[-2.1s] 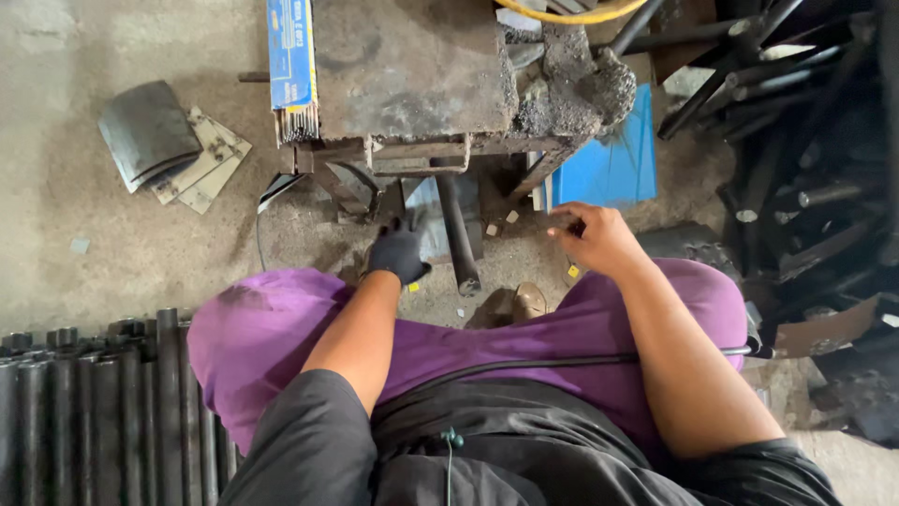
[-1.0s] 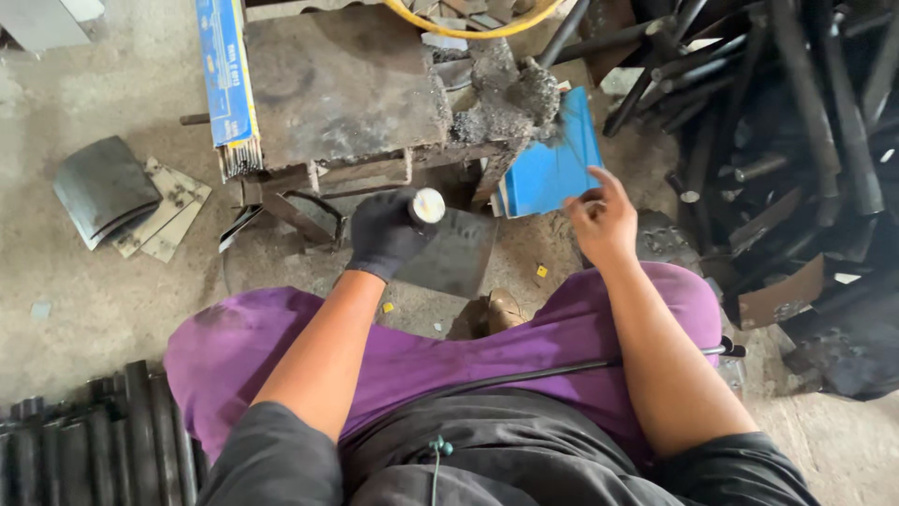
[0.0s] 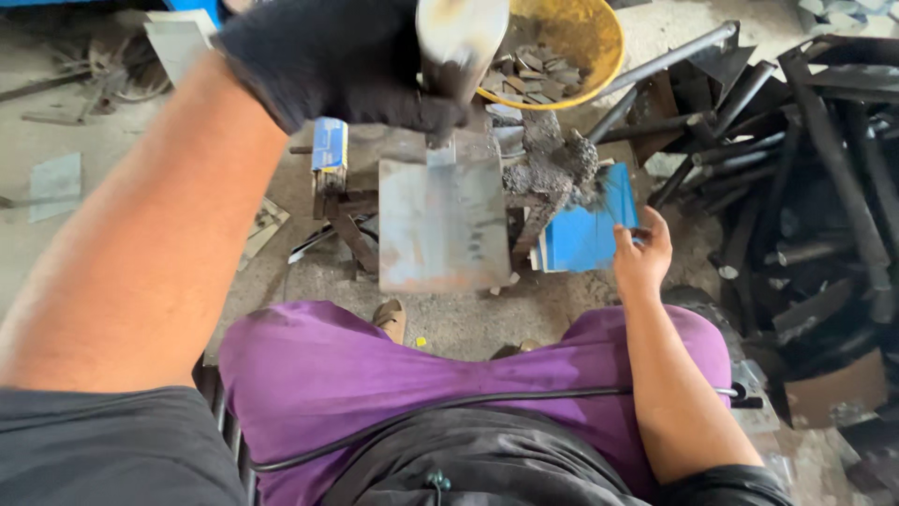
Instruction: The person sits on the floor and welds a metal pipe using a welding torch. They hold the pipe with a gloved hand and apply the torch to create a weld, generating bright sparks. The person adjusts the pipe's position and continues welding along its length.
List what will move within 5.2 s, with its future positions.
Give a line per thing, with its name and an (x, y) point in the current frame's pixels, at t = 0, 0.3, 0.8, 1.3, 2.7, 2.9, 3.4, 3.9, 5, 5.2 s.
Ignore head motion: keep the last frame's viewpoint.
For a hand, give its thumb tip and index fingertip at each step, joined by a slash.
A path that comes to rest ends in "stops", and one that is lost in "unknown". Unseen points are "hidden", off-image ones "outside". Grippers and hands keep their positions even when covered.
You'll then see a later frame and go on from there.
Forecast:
steel pipe with attached square plate: (447, 84) (432, 84) (424, 99) (486, 124) (514, 112) (468, 106) (410, 100) stops
small metal gusset piece: hidden hidden hidden hidden (558, 81) (544, 126) (502, 262) (481, 240) (417, 202) hidden
black welding electrode holder with cable: hidden hidden hidden hidden hidden hidden hidden (700, 277) (705, 171) (571, 142)
left hand: (450, 122)/(454, 107) (433, 122)/(462, 65) (450, 135)/(463, 57) (406, 227)/(395, 233) (428, 200)/(408, 207) (461, 215)/(453, 214) (491, 272)/(500, 261) (479, 251)/(483, 248) (420, 217)/(421, 213) (404, 190)/(406, 186)
right hand: (618, 229)/(641, 210) (608, 235)/(630, 214) (600, 240)/(619, 217) (603, 251)/(611, 235) (563, 80)/(563, 74) (553, 140)/(556, 139) (514, 276)/(511, 271) (669, 276)/(693, 265) (744, 176)/(708, 155) (617, 130)/(564, 138)

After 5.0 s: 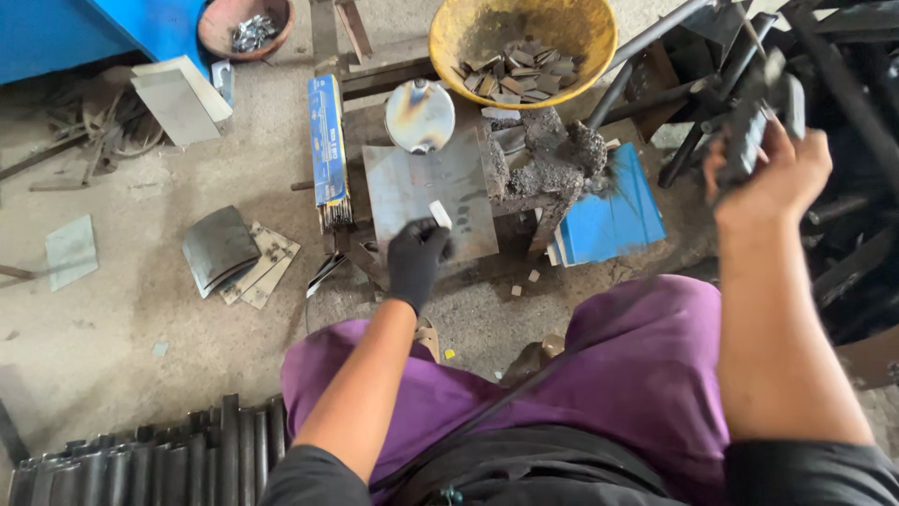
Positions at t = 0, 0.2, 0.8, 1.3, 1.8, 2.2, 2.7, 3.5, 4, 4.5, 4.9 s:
black welding electrode holder with cable: (751, 134) (592, 128) (489, 195) (497, 180) (479, 180) (453, 211) (445, 223) (445, 224) (446, 221) (467, 205) (499, 195)
short welding electrode: hidden hidden (459, 143) (456, 144) (441, 150) (431, 166) (430, 181) (430, 182) (429, 178) (453, 157) (477, 149)
left hand: (445, 230)/(445, 226) (425, 204)/(427, 200) (422, 155)/(422, 151) (411, 175)/(409, 169) (416, 175)/(414, 170) (426, 166)/(424, 159) (434, 157)/(432, 151) (432, 157)/(429, 147) (427, 166)/(423, 155) (419, 175)/(414, 162) (405, 183)/(398, 168)
right hand: (800, 132)/(753, 115) (641, 107)/(583, 125) (509, 174)/(486, 193) (510, 175)/(487, 187) (487, 177)/(465, 187) (462, 191)/(450, 210) (450, 203)/(437, 217) (454, 204)/(439, 218) (453, 203)/(439, 219) (467, 196)/(463, 196) (501, 189)/(496, 189)

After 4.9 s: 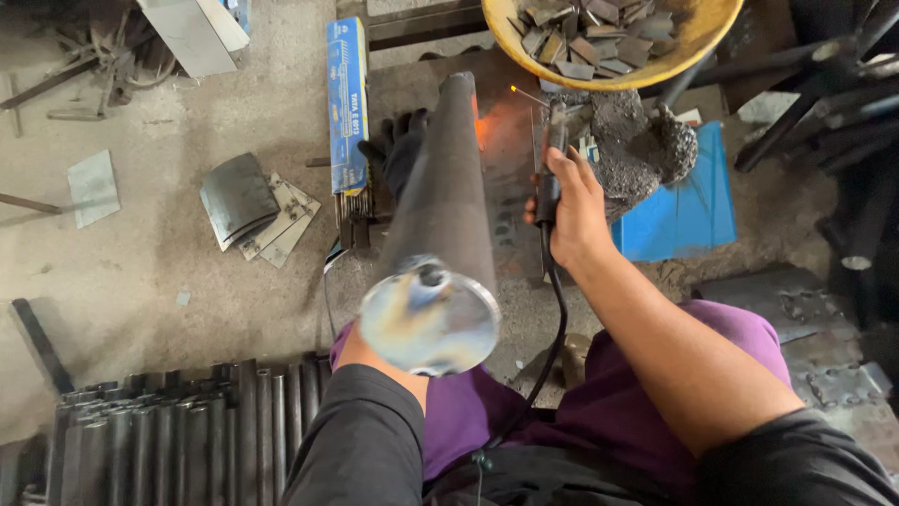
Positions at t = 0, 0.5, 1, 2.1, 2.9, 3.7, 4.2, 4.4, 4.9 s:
steel pipe with attached square plate: (444, 197) (444, 197) (458, 196) (401, 199) (387, 195) (364, 203) (365, 204) (369, 207) (377, 206)
black welding electrode holder with cable: (552, 162) (562, 172) (517, 165) (496, 171) (493, 170) (492, 175) stops
left hand: (436, 126)/(429, 105) (431, 133)/(426, 113) (470, 184)/(459, 119) (450, 179)/(430, 124) (440, 182)/(408, 128) (427, 179)/(395, 124) (428, 181)/(395, 125) (433, 183)/(396, 125) (438, 185)/(405, 132)
right hand: (556, 155)/(550, 151) (554, 165)/(564, 145) (498, 210)/(532, 155) (469, 213)/(514, 154) (465, 214)/(509, 155) (467, 214)/(501, 156) (468, 216)/(497, 160) (471, 216)/(492, 163) (475, 204)/(496, 164)

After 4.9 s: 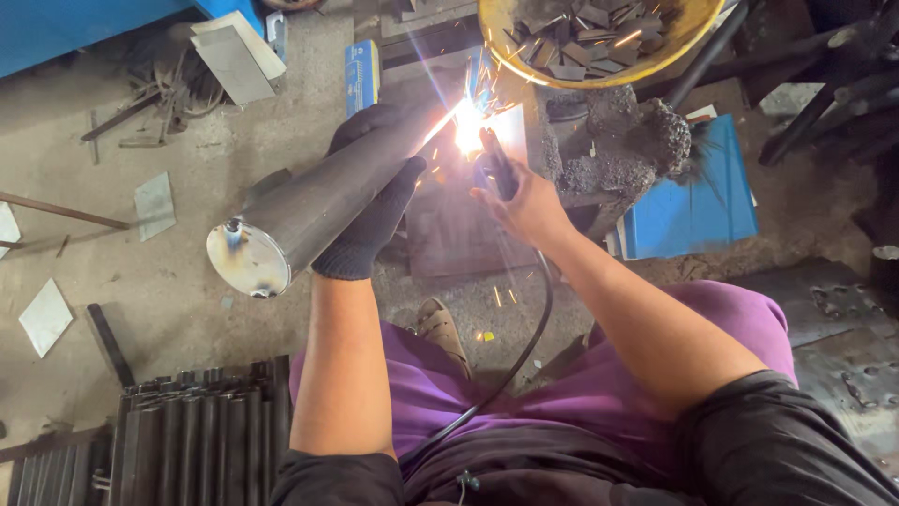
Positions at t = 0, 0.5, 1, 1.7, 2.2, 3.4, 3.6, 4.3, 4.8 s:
steel pipe with attached square plate: (354, 176) (354, 172) (355, 172) (354, 171) (348, 170) (635, 24) (641, 20) (623, 39) (617, 35)
left hand: (422, 166)/(389, 120) (420, 167)/(389, 119) (420, 168)/(402, 122) (420, 171)/(395, 123) (420, 167)/(397, 118) (494, 251)/(485, 270) (503, 251)/(494, 267) (498, 254)/(491, 273) (494, 256)/(489, 271)
right hand: (475, 194)/(497, 157) (478, 190)/(501, 162) (476, 196)/(504, 164) (472, 203)/(495, 168) (471, 213)/(492, 164) (514, 201)/(498, 178) (509, 196)/(493, 176) (507, 186)/(498, 163) (508, 186)/(501, 165)

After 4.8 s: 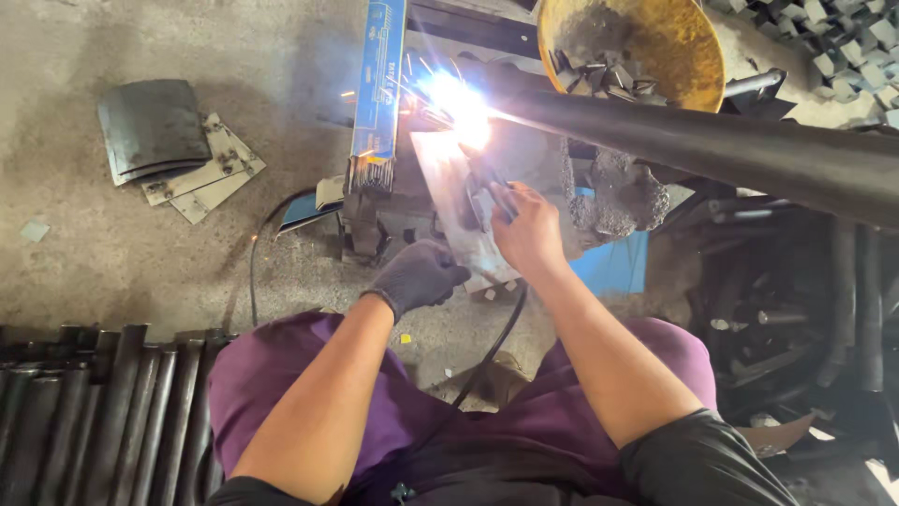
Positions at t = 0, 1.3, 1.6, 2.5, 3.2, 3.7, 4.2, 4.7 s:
steel pipe with attached square plate: (660, 136) (725, 141) (725, 147) (703, 142) (659, 119) (630, 114) (623, 119) (610, 115)
black welding electrode holder with cable: (489, 183) (498, 183) (499, 193) (501, 188) (480, 172) (503, 162) (507, 157) (510, 153)
left hand: (469, 272)/(452, 283) (476, 273)/(459, 288) (477, 273)/(458, 291) (478, 269)/(461, 284) (475, 267)/(450, 284) (472, 270)/(462, 275) (473, 273)/(465, 277) (471, 273)/(475, 271)
right hand: (497, 208)/(494, 185) (503, 209)/(501, 187) (504, 211)/(503, 187) (508, 212)/(503, 190) (505, 210)/(496, 193) (529, 198)/(518, 186) (530, 189)/(518, 175) (531, 184)/(522, 172)

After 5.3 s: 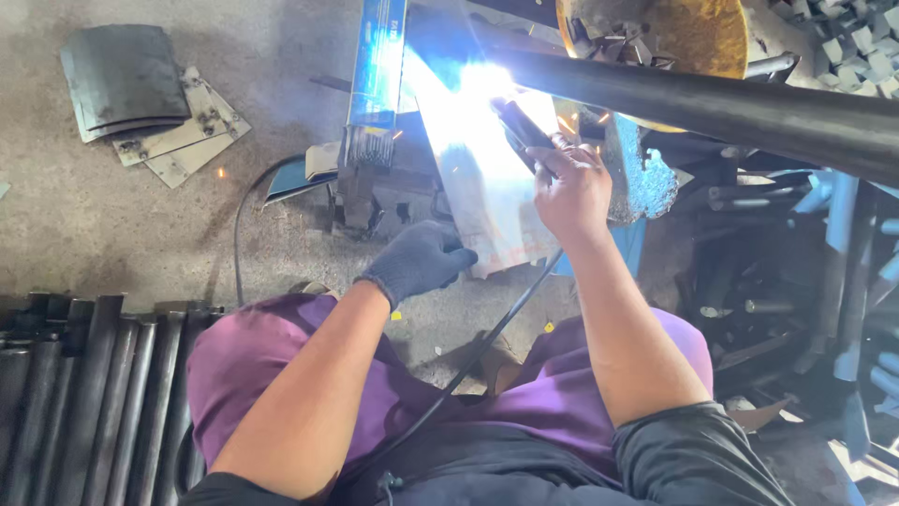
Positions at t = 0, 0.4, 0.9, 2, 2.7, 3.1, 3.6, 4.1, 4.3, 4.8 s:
steel pipe with attached square plate: (660, 98) (706, 31) (706, 31) (706, 31) (706, 31) (706, 31) (706, 31) outside outside outside
black welding electrode holder with cable: (524, 134) (549, 149) (672, 220) (689, 179) (647, 224) (635, 221) (629, 210) (719, 202) (725, 206) (778, 293)
long welding electrode: hidden hidden hidden (271, 170) (523, 219) (514, 217) (505, 222) (682, 83) (696, 88) (767, 138)
left hand: (473, 256)/(463, 262) (430, 214)/(413, 212) (333, 113)/(317, 118) (186, 256)/(166, 248) (509, 233)/(508, 219) (536, 232)/(539, 216) (534, 235)/(539, 218) (662, 10)/outside outside outside
right hand: (541, 165)/(533, 150) (564, 182)/(571, 149) (708, 224)/(665, 201) (662, 182)/(681, 171) (626, 231)/(658, 203) (613, 234)/(643, 203) (607, 230)/(625, 196) (693, 207)/(717, 188) (701, 208)/(723, 193) (716, 295)/(829, 254)

